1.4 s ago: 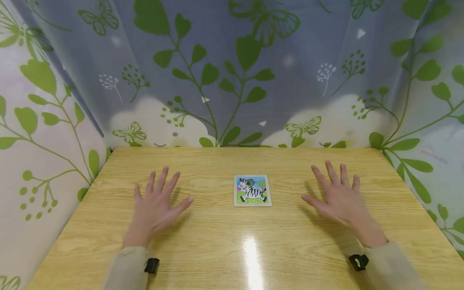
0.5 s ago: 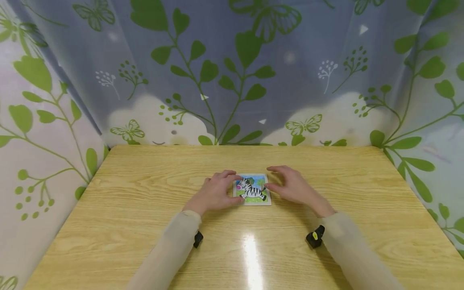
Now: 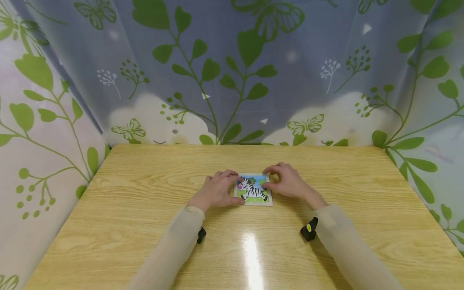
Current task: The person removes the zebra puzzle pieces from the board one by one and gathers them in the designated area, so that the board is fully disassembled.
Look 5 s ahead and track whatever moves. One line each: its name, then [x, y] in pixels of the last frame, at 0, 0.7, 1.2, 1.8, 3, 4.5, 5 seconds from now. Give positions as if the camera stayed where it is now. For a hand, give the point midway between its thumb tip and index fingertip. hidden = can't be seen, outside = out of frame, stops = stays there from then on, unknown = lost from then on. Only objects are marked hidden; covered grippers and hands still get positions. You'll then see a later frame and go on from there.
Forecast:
blue and green sky puzzle piece: [262, 180] [262, 180] [262, 179] [262, 180] [261, 178] [299, 171] [299, 169]
right hand: [262, 178] [258, 179] [259, 179] [259, 178] [260, 176] [297, 170] [297, 168]

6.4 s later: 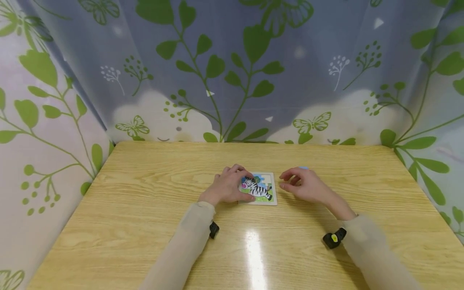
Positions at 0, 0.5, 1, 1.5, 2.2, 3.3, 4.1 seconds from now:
zebra rump and tail puzzle piece: [267, 188] [267, 188] [267, 187] [267, 187] [268, 187] [272, 185] [306, 181]
right hand: [279, 181] [269, 185] [267, 186] [268, 186] [268, 186] [276, 179] [308, 176]

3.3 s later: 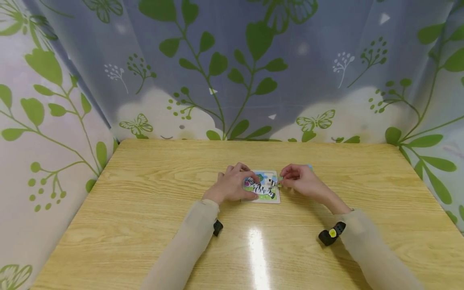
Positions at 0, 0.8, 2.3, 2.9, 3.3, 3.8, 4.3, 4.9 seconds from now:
zebra rump and tail puzzle piece: [275, 184] [309, 179] [320, 169] stops
right hand: [279, 177] [311, 175] [321, 164] [289, 179] [273, 186] [268, 190] [269, 189] [272, 186]

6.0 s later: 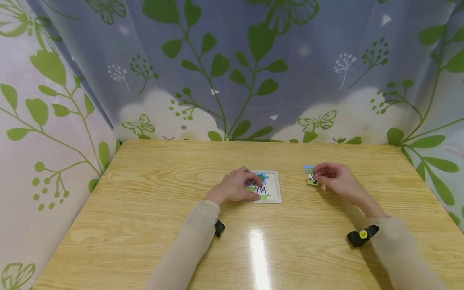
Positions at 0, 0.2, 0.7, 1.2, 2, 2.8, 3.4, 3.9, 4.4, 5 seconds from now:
zebra hind leg and grass puzzle piece: [312, 180] [321, 176] [338, 171] [340, 171] hidden [340, 171] stops
left hand: [259, 190] [259, 190] [259, 190] [259, 190] [255, 178] stops
right hand: [310, 172] [318, 170] [334, 165] [335, 164] [307, 168] [273, 174] [266, 176] stops

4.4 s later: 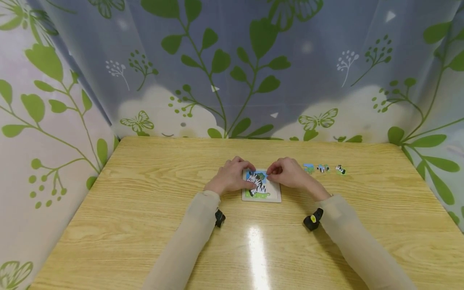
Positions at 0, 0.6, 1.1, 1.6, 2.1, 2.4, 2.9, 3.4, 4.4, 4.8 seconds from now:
zebra ear and tree puzzle piece: [260, 176] [260, 176] [261, 175] [260, 175] [260, 175] [260, 173] [275, 173] [298, 177] [312, 181] [312, 182]
right hand: [266, 175] [267, 175] [267, 175] [265, 171] [265, 171] [264, 170] [279, 169] [300, 174] [314, 178] [313, 177]

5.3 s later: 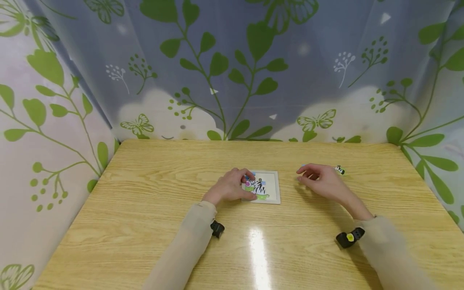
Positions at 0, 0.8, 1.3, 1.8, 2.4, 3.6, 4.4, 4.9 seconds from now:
right hand: [294, 175] [266, 179] [260, 181] stops

